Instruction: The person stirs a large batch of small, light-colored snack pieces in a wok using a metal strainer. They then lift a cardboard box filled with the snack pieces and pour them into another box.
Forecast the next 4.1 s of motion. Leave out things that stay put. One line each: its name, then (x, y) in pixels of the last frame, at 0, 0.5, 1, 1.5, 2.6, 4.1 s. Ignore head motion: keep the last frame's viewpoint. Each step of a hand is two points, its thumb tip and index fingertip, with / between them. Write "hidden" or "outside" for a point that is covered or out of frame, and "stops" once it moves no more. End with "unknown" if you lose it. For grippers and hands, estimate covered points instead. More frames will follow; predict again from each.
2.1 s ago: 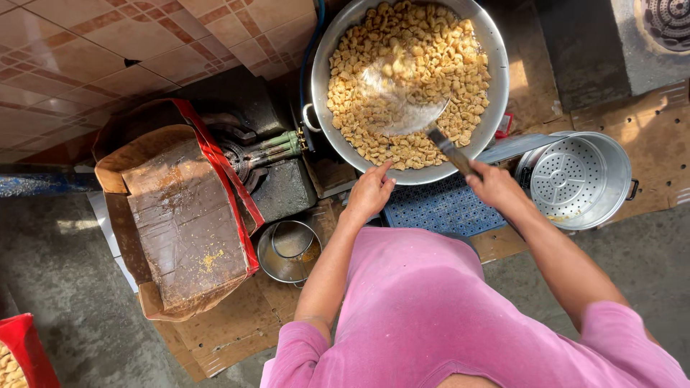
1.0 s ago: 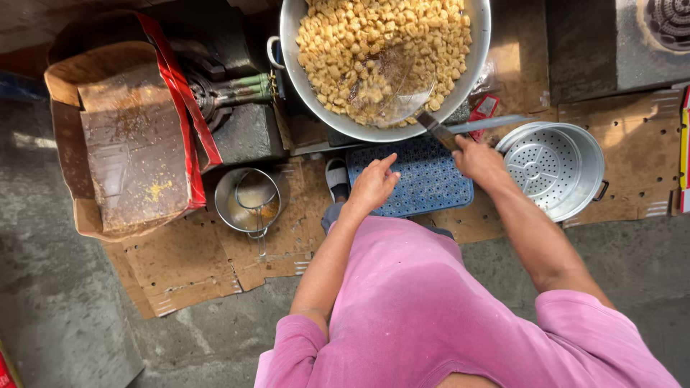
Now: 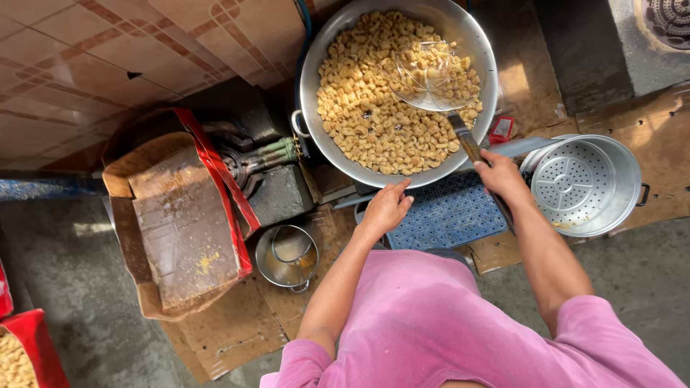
long-handled metal wire strainer: (444, 101) (416, 135) (403, 146) (400, 147) (440, 118) (396, 123)
left hand: (411, 199)/(407, 179) (396, 198)/(394, 179) (398, 205)/(391, 186) (425, 209)/(418, 190) (540, 224)/(517, 197) (447, 244)/(428, 239)
right hand: (467, 161)/(472, 148) (452, 188)/(456, 172) (452, 197)/(451, 180) (458, 185)/(456, 175) (482, 179)/(485, 165) (413, 204)/(417, 192)

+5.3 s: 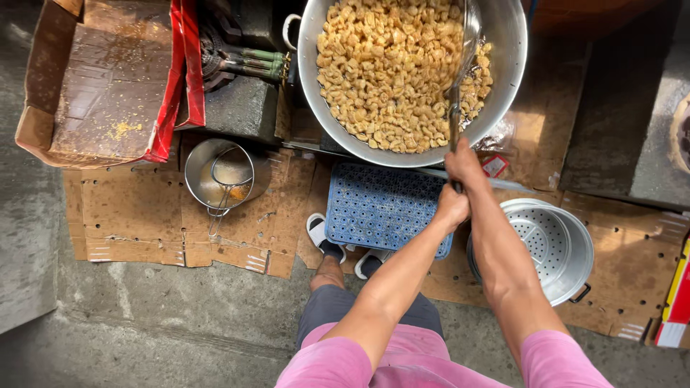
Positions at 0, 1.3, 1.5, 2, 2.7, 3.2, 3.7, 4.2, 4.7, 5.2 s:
long-handled metal wire strainer: (459, 81) (426, 96) (438, 100) (417, 120) (361, 67) (373, 88) (430, 160) (393, 145) (377, 108) (387, 128)
left hand: (474, 187)/(470, 183) (407, 229)/(403, 215) (402, 233)/(407, 221) (347, 212)/(352, 203) (281, 186)/(280, 173) (297, 195)/(300, 180) (314, 232)/(323, 231) (277, 185)/(285, 176) (267, 193)/(268, 176) (311, 253)/(319, 240)
right hand: (450, 152)/(462, 145) (399, 182)/(411, 174) (403, 187)/(418, 176) (363, 176)/(373, 174) (298, 137)/(307, 137) (314, 151)/(324, 155) (348, 200)/(364, 203) (314, 158)/(324, 161) (299, 150)/(304, 154) (339, 193)/(351, 193)

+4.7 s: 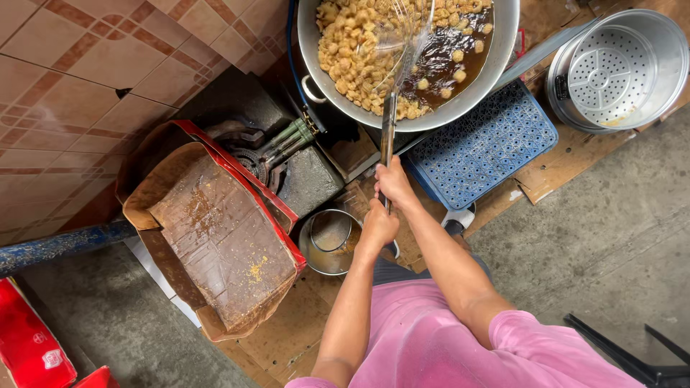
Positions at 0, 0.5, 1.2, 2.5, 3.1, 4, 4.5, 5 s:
long-handled metal wire strainer: (399, 78) (412, 87) (424, 12) (380, 43) (355, 95) (354, 106) (364, 91) (383, 48)
left hand: (391, 214)/(377, 205) (465, 222)/(454, 213) (405, 145)/(394, 128) (345, 148)/(333, 137) (359, 162)/(346, 153) (360, 166)/(348, 156) (367, 178)/(355, 168) (375, 155)/(364, 142)
right hand: (378, 165)/(383, 164) (432, 164)/(438, 157) (457, 70)/(462, 57) (437, 102)/(441, 95) (421, 127)/(417, 108) (423, 122)/(414, 110) (435, 115)/(431, 99) (433, 89)/(434, 76)

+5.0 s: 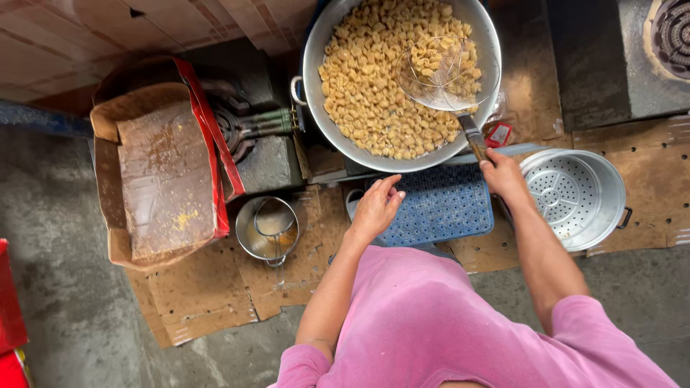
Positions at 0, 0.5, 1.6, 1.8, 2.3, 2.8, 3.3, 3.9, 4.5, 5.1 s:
long-handled metal wire strainer: (453, 99) (434, 103) (389, 129) (378, 132) stops
left hand: (403, 196)/(398, 177) (393, 172)/(389, 154) (369, 233)/(357, 219) (345, 262)/(331, 250) (270, 324)/(241, 317) (196, 353)/(156, 361) (159, 347)/(136, 350) (130, 377)/(116, 375) outside (192, 362)/(177, 358)
right hand: (474, 157)/(480, 144) (459, 159)/(464, 147) (436, 172)/(437, 152) (399, 187)/(401, 169) (274, 267)/(266, 250) (195, 320)/(192, 308) (141, 307)/(153, 303) (136, 358)/(142, 354) (141, 368)/(139, 352) (193, 344)/(169, 324)

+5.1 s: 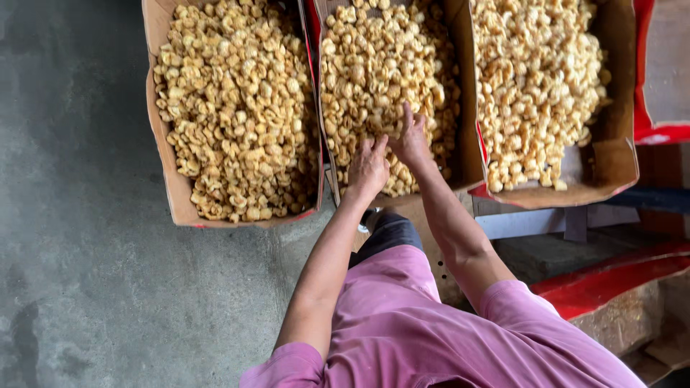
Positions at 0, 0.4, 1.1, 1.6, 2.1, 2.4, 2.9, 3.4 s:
red cardboard box of pale snack pieces: (552, 92) (552, 92) (552, 92) (424, 176) (442, 184) (461, 188) (457, 192) (451, 190)
left hand: (385, 161)/(384, 135) (389, 181)/(385, 153) (417, 195)/(413, 195) (391, 215)/(375, 199) (384, 214)/(376, 197) (384, 210)/(388, 189) (388, 206)/(382, 193) (382, 211)/(376, 202)
right hand: (385, 139)/(410, 100) (403, 126)/(412, 99) (516, 187)/(521, 178) (510, 159)/(520, 148) (514, 190)/(528, 189) (537, 189)/(548, 189) (537, 195)/(548, 194) (530, 195)/(539, 196)

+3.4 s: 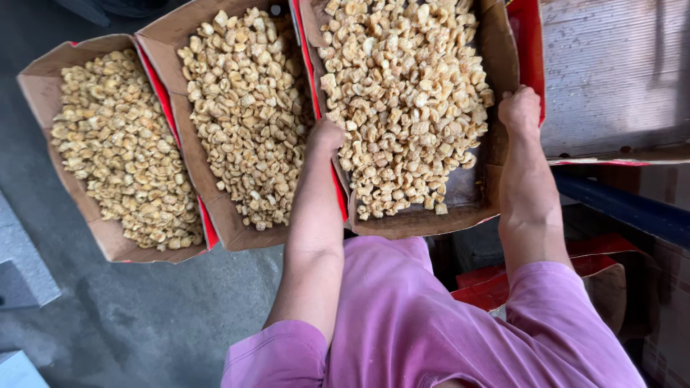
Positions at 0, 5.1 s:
red cardboard box of pale snack pieces: (410, 106) (399, 58)
right hand: (504, 94)/(515, 95) (513, 75)/(563, 68)

